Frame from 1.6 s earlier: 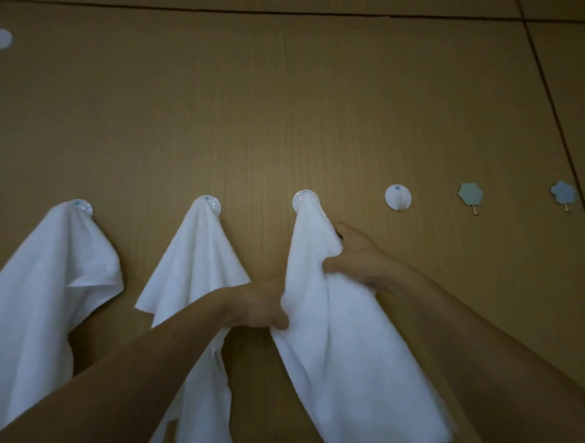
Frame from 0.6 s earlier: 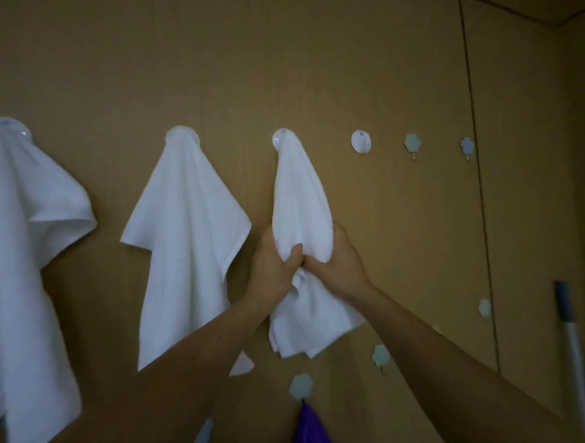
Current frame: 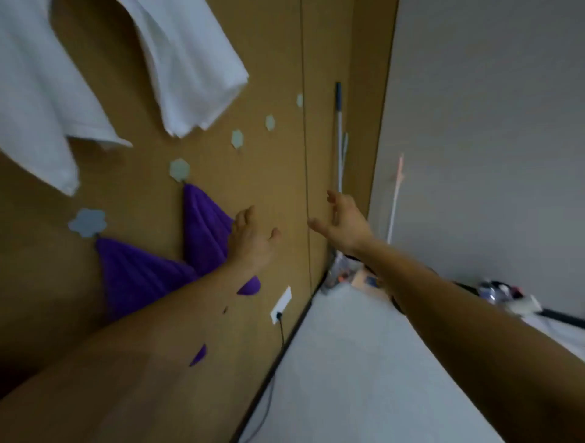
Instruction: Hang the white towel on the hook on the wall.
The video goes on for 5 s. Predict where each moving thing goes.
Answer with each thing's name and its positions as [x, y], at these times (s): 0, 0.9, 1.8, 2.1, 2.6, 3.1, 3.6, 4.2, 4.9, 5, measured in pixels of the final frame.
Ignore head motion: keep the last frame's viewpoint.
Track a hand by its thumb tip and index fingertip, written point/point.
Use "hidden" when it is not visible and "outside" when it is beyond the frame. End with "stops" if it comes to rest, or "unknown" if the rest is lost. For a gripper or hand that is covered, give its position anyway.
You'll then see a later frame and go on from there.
white towel: hidden outside outside outside [528, 396] [543, 343] [554, 268] outside [559, 280] [542, 292]
left hand: [275, 228]/[249, 206] outside outside outside [554, 367]/[550, 365] [580, 224]/outside outside/[526, 227] outside outside outside
right hand: [308, 220]/[330, 193] outside outside outside [532, 405]/[538, 383] [566, 329]/[568, 319] outside outside/[554, 216] outside/[561, 208] outside/[548, 204]

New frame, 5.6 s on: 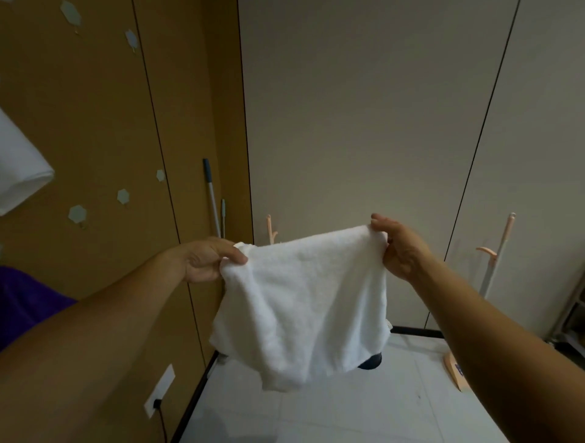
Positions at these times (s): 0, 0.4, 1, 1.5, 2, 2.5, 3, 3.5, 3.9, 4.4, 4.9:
white towel: [306, 306] [311, 306] [305, 298] [302, 299] [234, 244] [173, 207] [132, 139] [38, 84] [51, 87] [63, 96] [59, 104]
left hand: [247, 265]/[256, 263] [243, 246]/[244, 253] [231, 241]/[233, 246] [241, 259]/[232, 259] [169, 190]/[168, 186] [155, 168]/[143, 172] [72, 61]/[71, 74] outside outside outside/[12, 9] [33, 35]/[11, 29]
right hand: [368, 226]/[366, 216] [390, 225]/[391, 217] [386, 235]/[384, 229] [347, 237]/[356, 238] [262, 188]/[259, 188] [172, 155]/[174, 163] [109, 75]/[112, 86] outside outside/[27, 6] [18, 10]/outside [31, 37]/[18, 29]

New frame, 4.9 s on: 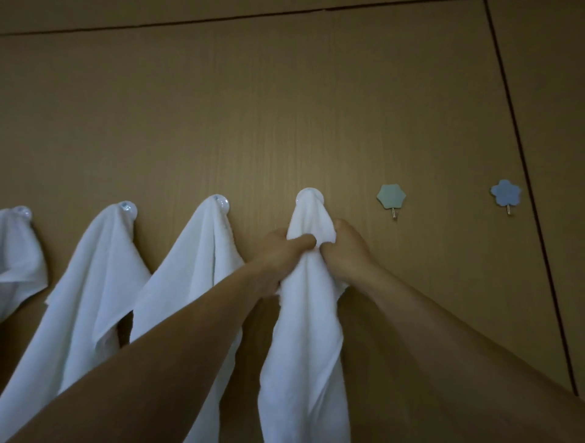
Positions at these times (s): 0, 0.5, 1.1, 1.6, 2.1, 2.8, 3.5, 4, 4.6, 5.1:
white towel: [306, 324] [313, 326] [315, 296] stops
left hand: [315, 238]/[309, 237] [322, 304]/[295, 295] outside unknown
right hand: [322, 240]/[318, 235] [321, 288]/[335, 265] outside unknown

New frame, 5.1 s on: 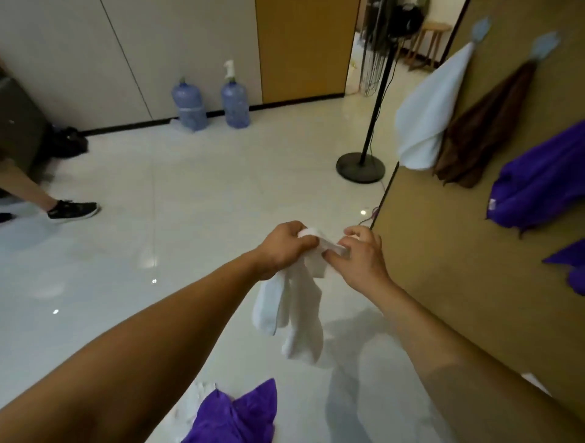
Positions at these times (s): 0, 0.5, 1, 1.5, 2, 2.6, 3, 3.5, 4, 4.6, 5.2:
white towel: [294, 297] [359, 274] [470, 345] outside outside outside outside outside outside outside outside
left hand: [316, 238]/[313, 242] [405, 158]/[403, 166] outside/[577, 227] outside outside outside outside outside outside outside outside
right hand: [324, 251]/[335, 252] [391, 207]/[397, 211] outside outside outside unknown

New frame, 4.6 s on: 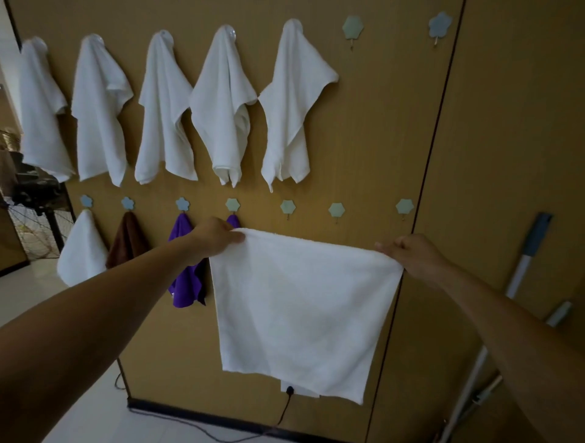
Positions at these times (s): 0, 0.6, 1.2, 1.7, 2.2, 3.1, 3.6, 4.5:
white towel: [302, 312] [244, 300] [305, 318] [349, 263] [358, 219] [355, 120] [341, 124] [341, 135]
left hand: [242, 230]/[234, 237] [279, 228]/[267, 232] [284, 222]/[273, 227] [291, 187]/[283, 194] [339, 167]/[337, 166] [343, 22]/[338, 27] [339, 57]/[331, 66] [343, 85]/[346, 73]
right hand: [373, 240]/[397, 260] [315, 290]/[321, 278] [324, 259]/[338, 267] [361, 205]/[377, 213] [350, 144]/[361, 154] [363, 21]/[365, 24] [357, 45]/[353, 45] [344, 86]/[350, 74]

